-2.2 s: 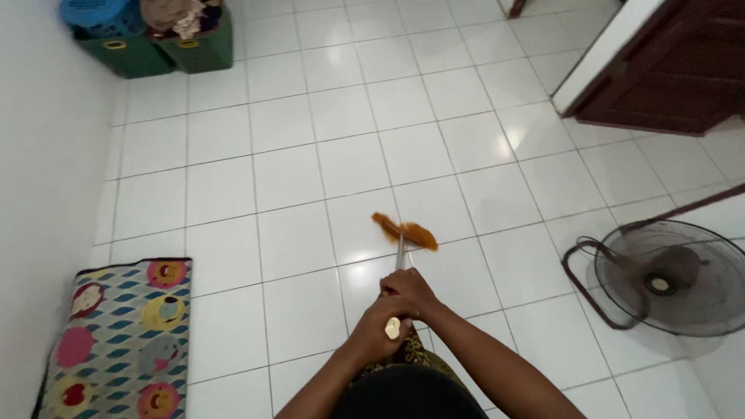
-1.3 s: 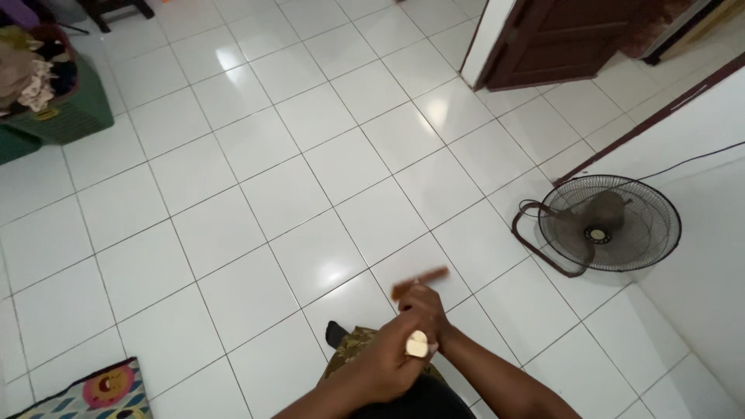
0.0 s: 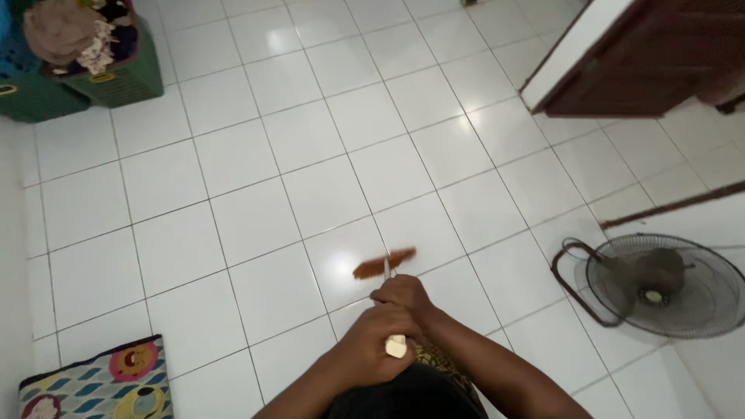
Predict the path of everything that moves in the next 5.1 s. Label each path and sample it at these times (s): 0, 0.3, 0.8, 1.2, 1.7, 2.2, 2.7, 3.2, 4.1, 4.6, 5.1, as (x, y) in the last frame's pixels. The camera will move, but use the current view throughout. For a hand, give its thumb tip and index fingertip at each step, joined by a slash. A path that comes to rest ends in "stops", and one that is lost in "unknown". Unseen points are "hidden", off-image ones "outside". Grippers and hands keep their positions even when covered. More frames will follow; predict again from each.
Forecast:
broom with orange bristles: (387, 264) (380, 177) (386, 211) (374, 164) (377, 134) (374, 221) (347, 210) (293, 206) (284, 263) (252, 247) (220, 272)
left hand: (412, 343)/(416, 341) (418, 309)/(419, 308) (444, 254)/(454, 255) (443, 242)/(448, 241) (426, 225)/(431, 220) (424, 220)/(432, 218) (383, 249)/(392, 246) (323, 308)/(328, 303) (272, 318)/(276, 316) (232, 288)/(242, 294) (241, 253)/(250, 266)
right hand: (373, 306)/(375, 298) (388, 261)/(386, 258) (389, 254)/(396, 252) (396, 231)/(402, 226) (374, 224)/(376, 216) (385, 266)/(377, 254) (349, 253)/(361, 246) (299, 284)/(306, 279) (274, 311)/(279, 300) (251, 289)/(254, 282) (263, 293)/(262, 287)

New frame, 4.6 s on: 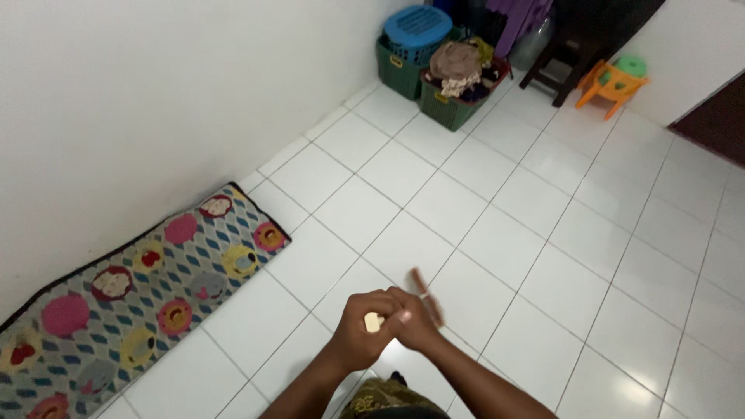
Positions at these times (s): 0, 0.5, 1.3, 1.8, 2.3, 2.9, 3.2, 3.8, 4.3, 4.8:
broom with orange bristles: (426, 297) (387, 282) (398, 258) (232, 264) (355, 256) (383, 260) (391, 260) (336, 316) (357, 388) (348, 399)
left hand: (405, 312)/(401, 321) (429, 298)/(420, 309) (317, 316)/(312, 321) (257, 303)/(243, 304) (296, 298)/(286, 308) (335, 325)/(323, 329) (341, 326)/(326, 330) (364, 410)/(379, 384) outside outside
right hand: (382, 311)/(388, 310) (380, 321)/(383, 316) (325, 308)/(329, 294) (236, 309)/(237, 303) (303, 294)/(309, 289) (338, 307)/(342, 298) (340, 306)/(345, 294) (347, 348)/(352, 356) (362, 417)/(368, 418) (361, 408)/(357, 406)

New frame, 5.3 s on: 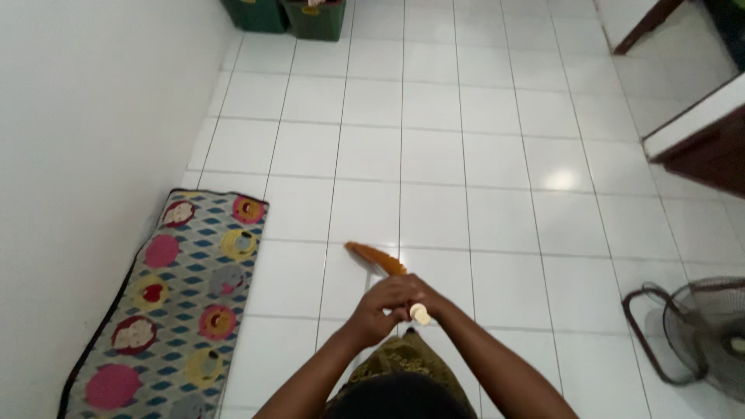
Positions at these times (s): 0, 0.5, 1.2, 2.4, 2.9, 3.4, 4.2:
broom with orange bristles: (380, 262) (342, 339) (352, 384) (361, 399) (399, 418) outside (376, 392)
left hand: (413, 312)/(420, 293) (361, 391)/(365, 372) outside outside/(423, 406) outside outside outside
right hand: (383, 301)/(386, 297) (336, 390)/(337, 329) (359, 415)/(357, 399) (400, 417)/(397, 402) (373, 416)/(379, 407) outside (363, 408)/(367, 407)

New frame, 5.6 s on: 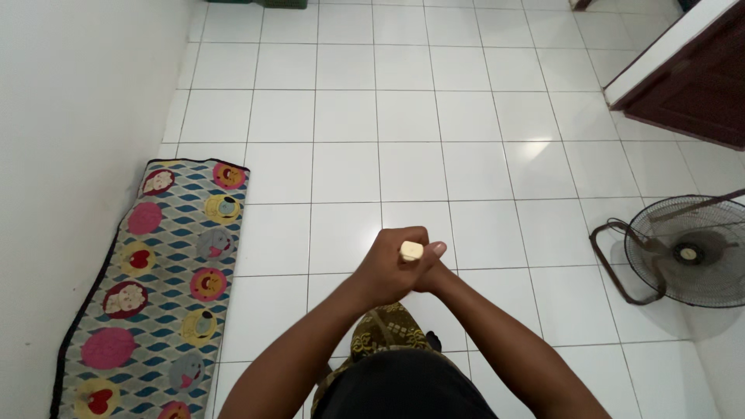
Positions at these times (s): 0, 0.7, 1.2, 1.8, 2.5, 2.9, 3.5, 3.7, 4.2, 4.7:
broom with orange bristles: (410, 251) (402, 214) (402, 233) (376, 236) (401, 233) (373, 282) (359, 258) (360, 253) (384, 192) (390, 285)
left hand: (444, 251)/(424, 267) (439, 253)/(429, 259) (436, 228)/(419, 245) (427, 250)/(420, 252) (433, 222)/(415, 242) (431, 208)/(411, 227) (431, 226)/(419, 238) (429, 228)/(424, 231) (434, 243)/(423, 246) (461, 210)/(437, 229)
right hand: (382, 265)/(389, 266) (394, 248)/(400, 245) (377, 244)/(382, 246) (382, 259)/(378, 240) (379, 246)/(388, 245) (383, 246)/(389, 238) (390, 244)/(398, 245) (386, 240)/(391, 234) (388, 229)/(388, 213) (389, 230)/(397, 217)

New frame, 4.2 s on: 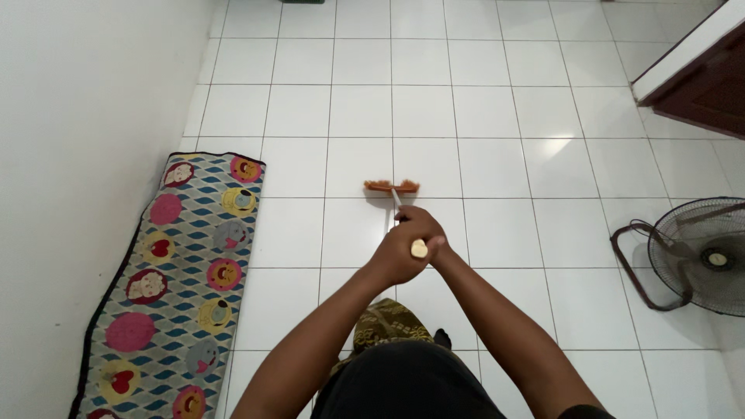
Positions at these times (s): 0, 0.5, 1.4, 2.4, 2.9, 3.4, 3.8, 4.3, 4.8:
broom with orange bristles: (393, 191) (397, 284) (404, 218) (392, 216) (377, 244) (379, 244) (394, 250) (402, 250) (458, 276)
left hand: (442, 243)/(431, 246) (468, 210)/(444, 229) (446, 241)/(437, 242) (444, 231)/(434, 239) (442, 225)/(425, 237) (436, 233)/(434, 230) (442, 268)/(442, 256) (452, 279)/(460, 272) (519, 303)/(519, 299)
right hand: (398, 229)/(398, 212) (398, 229)/(406, 216) (402, 248)/(405, 227) (395, 238)/(390, 220) (397, 242)/(402, 220) (420, 224)/(404, 217) (427, 257)/(426, 266) (445, 265)/(445, 279) (536, 270)/(531, 297)

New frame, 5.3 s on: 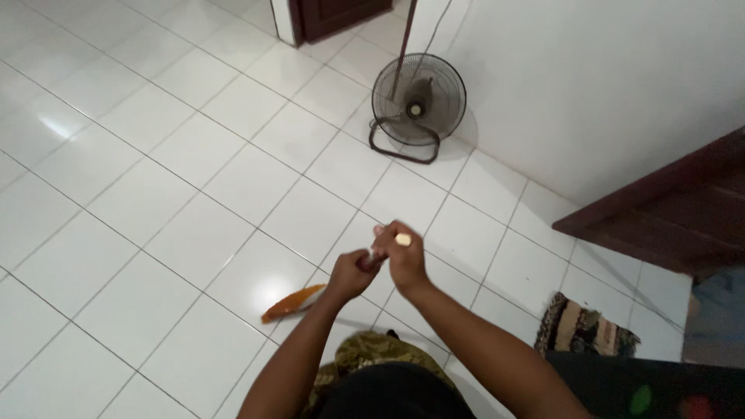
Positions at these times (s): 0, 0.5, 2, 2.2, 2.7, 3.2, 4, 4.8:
broom with orange bristles: (300, 303) (304, 249) (291, 255) (254, 257) (275, 265) (291, 297) (292, 264) (250, 253)
left hand: (383, 260)/(369, 265) (404, 244)/(394, 237) (369, 284)/(368, 279) (344, 286)/(336, 282) (386, 286)/(378, 282) (381, 297)/(377, 293) (384, 309)/(380, 301) (351, 302)/(347, 295)
right hand: (381, 233)/(385, 246) (433, 208)/(433, 215) (360, 262)/(367, 279) (347, 276)/(350, 286) (406, 266)/(410, 289) (389, 264)/(393, 283) (398, 302)/(394, 325) (367, 300)/(365, 318)

